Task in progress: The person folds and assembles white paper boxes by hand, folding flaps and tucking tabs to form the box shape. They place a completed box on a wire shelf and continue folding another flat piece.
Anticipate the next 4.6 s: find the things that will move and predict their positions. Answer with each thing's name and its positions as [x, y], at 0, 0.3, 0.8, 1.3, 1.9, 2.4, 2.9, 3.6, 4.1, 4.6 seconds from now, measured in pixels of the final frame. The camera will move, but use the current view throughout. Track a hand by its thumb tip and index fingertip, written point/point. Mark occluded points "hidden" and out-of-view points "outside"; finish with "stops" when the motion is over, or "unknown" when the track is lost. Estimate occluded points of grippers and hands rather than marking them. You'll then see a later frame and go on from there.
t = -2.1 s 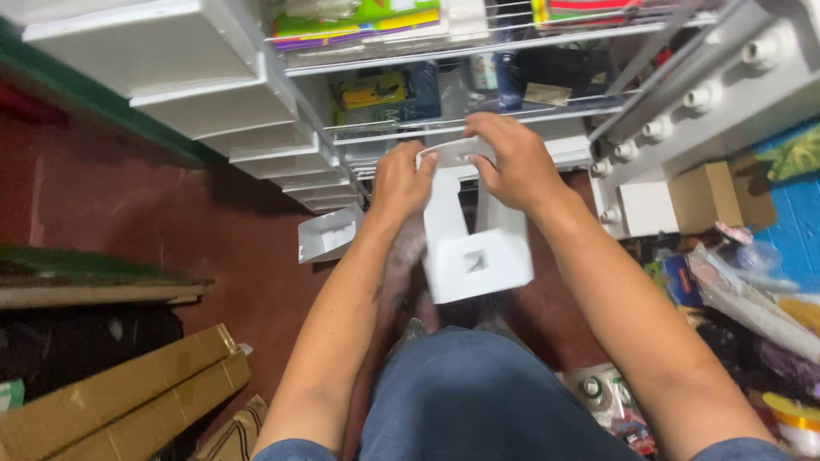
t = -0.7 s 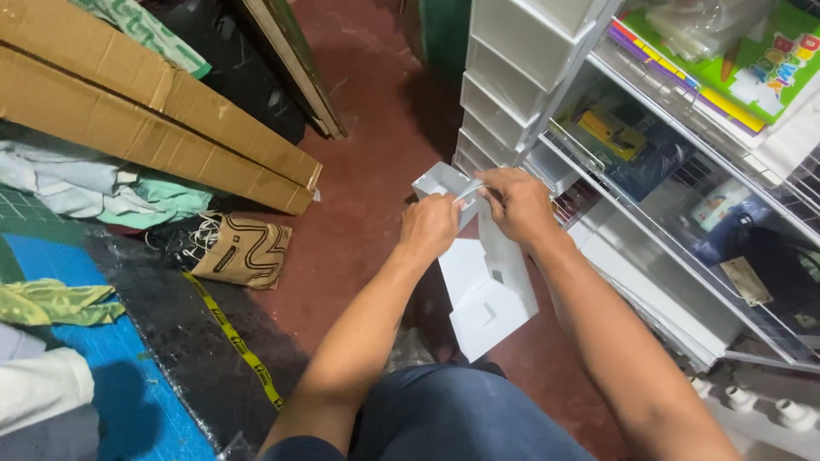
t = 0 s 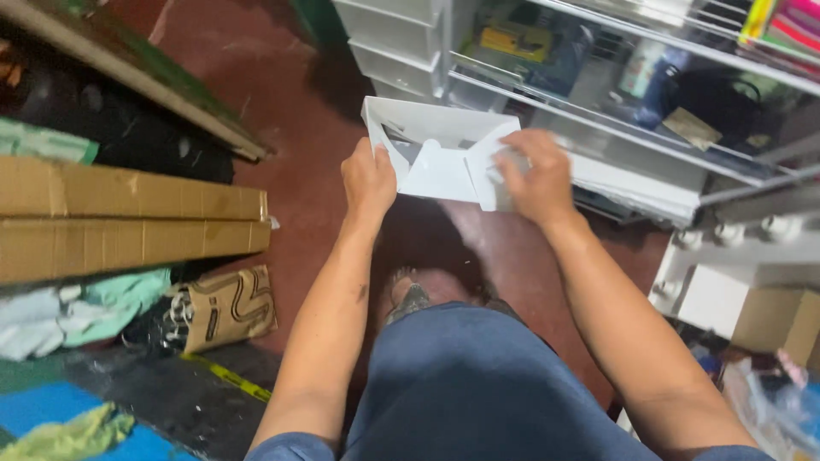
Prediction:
white foldable box: [442, 154] [465, 188] [468, 202] [479, 226] [477, 234] [474, 231] [473, 224] [477, 230] [483, 233] [478, 222]
left hand: [381, 145]/[380, 152] [421, 167]/[418, 170] [424, 188]/[415, 172] [443, 228]/[450, 224] [451, 224]/[455, 224] [460, 169]/[469, 134] [471, 193]/[475, 178] [484, 217]/[476, 216] [485, 219]/[477, 217] [477, 194]/[496, 179]
right hand: [502, 159]/[505, 143] [473, 204]/[484, 191] [484, 214]/[485, 214] [514, 225]/[496, 224] [528, 238]/[512, 230] [555, 216]/[543, 209] [517, 213]/[522, 212] [498, 204]/[491, 197] [497, 240]/[484, 197] [502, 231]/[494, 220]

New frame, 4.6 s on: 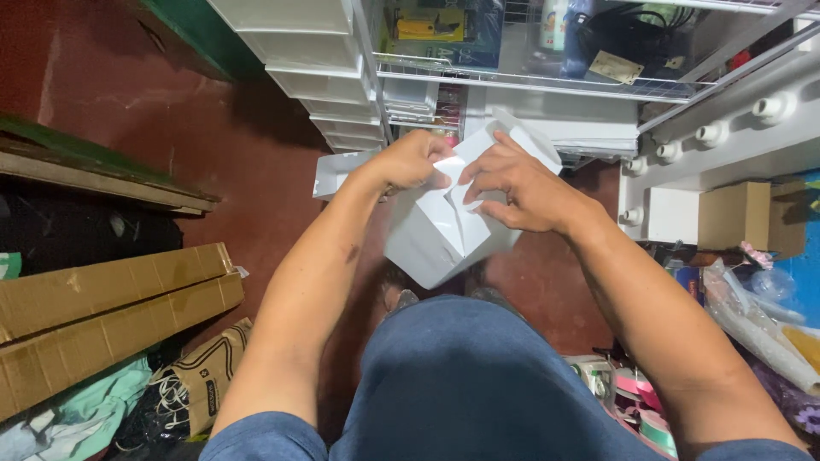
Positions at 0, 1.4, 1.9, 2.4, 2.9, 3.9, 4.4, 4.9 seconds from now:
white foldable box: [456, 211] [461, 186] [453, 210] [454, 231] [464, 229] [450, 202] [455, 219] [450, 210]
left hand: [447, 185]/[460, 165] [442, 195]/[458, 170] [458, 209]/[462, 201] [467, 198]/[476, 180] [470, 196]/[462, 142] [445, 168]/[435, 145] [465, 176]/[449, 138] [459, 198]/[467, 173]
right hand: [483, 213]/[472, 206] [521, 150]/[530, 138] [509, 165]/[507, 156] [503, 199]/[482, 176] [508, 206]/[483, 191] [506, 213]/[491, 199] [507, 199]/[499, 188] [505, 205]/[493, 195]

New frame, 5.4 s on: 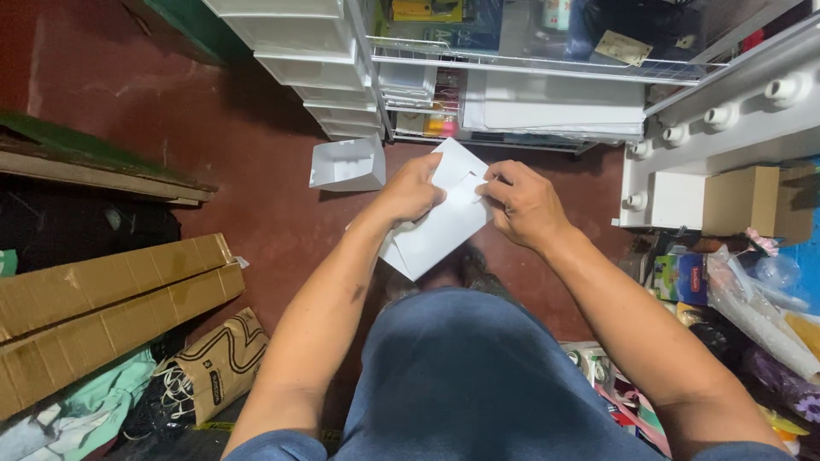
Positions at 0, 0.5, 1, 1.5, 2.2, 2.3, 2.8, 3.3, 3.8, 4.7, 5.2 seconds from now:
white foldable box: [443, 211] [441, 207] [463, 196] [455, 209] [459, 197] [446, 196] [468, 207] [495, 217] [503, 222] [480, 244] [500, 159]
left hand: [444, 197]/[460, 169] [447, 194]/[450, 190] [465, 157]/[476, 137] [475, 167]/[474, 144] [476, 191]/[468, 160] [478, 193]/[469, 158] [426, 143]/[425, 131] [450, 174]/[457, 157] [457, 203]/[460, 174] [461, 205]/[458, 181] [465, 137]/[466, 128]
right hand: [492, 200]/[481, 191] [488, 203]/[478, 195] [500, 155]/[509, 132] [511, 178]/[497, 147] [484, 205]/[472, 163] [487, 205]/[473, 166] [527, 216]/[515, 202] [549, 218]/[520, 192] [547, 217]/[522, 197] [470, 232]/[473, 218] [484, 153]/[487, 147]

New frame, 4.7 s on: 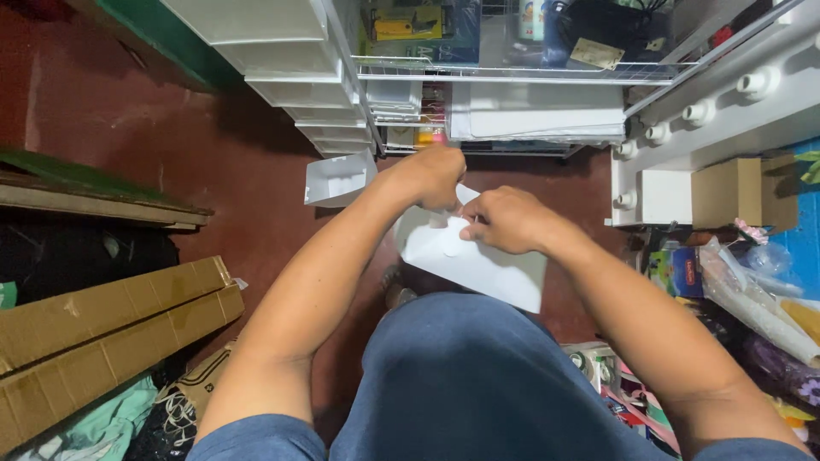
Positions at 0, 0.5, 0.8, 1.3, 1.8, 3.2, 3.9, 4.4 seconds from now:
white foldable box: [471, 250] [484, 167] [506, 118] [548, 59] [539, 62] hidden hidden hidden
left hand: [451, 213]/[447, 191] [449, 148]/[451, 140] [468, 79]/[445, 83] [475, 50]/[471, 34] [466, 74]/[487, 16] unknown
right hand: [461, 239]/[463, 225] [468, 162]/[470, 156] [481, 109]/[487, 106] [502, 47]/[525, 43] [502, 44]/[530, 32] unknown

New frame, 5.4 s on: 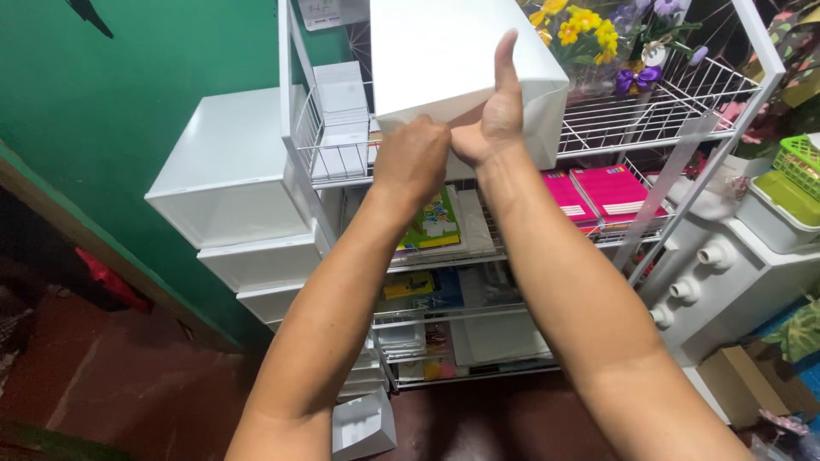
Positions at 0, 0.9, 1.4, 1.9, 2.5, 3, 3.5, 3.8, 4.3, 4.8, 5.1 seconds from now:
white foldable box: [464, 74] [513, 99] [479, 100] [455, 109] [431, 111] [495, 131] [489, 120] [491, 86] [469, 129] [446, 154] [460, 165]
left hand: [430, 147]/[435, 146] [453, 158]/[428, 86] [371, 61]/[375, 53] [393, 77]/[381, 45] [417, 180]/[410, 160] [451, 170]/[400, 157] [418, 145]/[399, 86] [404, 102]/[416, 52] [471, 169]/[443, 122] [437, 185]/[383, 152] [441, 184]/[369, 158]
right hand: [508, 40]/[453, 26] [529, 104]/[483, 79] [490, 153]/[495, 130] [537, 171]/[503, 167] [512, 38]/[515, 63] [495, 105]/[490, 81] [550, 67]/[560, 62] [560, 48]/[574, 40] [497, 96]/[491, 87] [518, 147]/[553, 102] [480, 175]/[513, 114]

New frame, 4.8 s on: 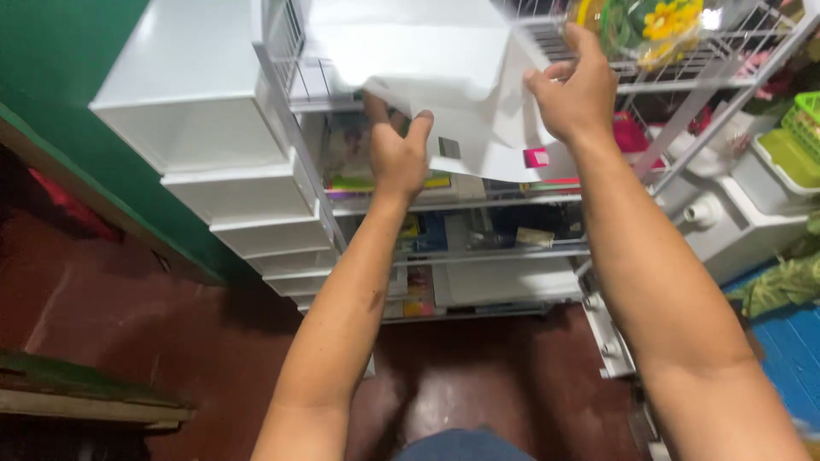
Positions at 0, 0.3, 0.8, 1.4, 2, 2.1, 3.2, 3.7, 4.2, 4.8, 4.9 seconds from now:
white foldable box: [442, 83] [457, 97] [511, 153] [479, 258] [439, 277] [437, 272] [462, 271] [488, 211] [475, 158] [490, 165] [479, 165]
left hand: [430, 119]/[370, 76] [435, 118]/[355, 82] [413, 203]/[404, 161] [436, 327]/[441, 293] [421, 305]/[433, 286] [419, 302]/[429, 281] [363, 332]/[371, 301] [436, 307]/[444, 281] [436, 218]/[422, 191] [437, 203]/[428, 173] [441, 201]/[433, 179]
right hand: [522, 79]/[566, 27] [477, 110]/[521, 38] [628, 195]/[631, 155] [599, 334]/[615, 303] [439, 394]/[490, 331] [429, 396]/[488, 324] [520, 379]/[524, 338] [557, 282]/[549, 265] [511, 224]/[547, 183] [548, 179]/[536, 184] [534, 182]/[529, 177]

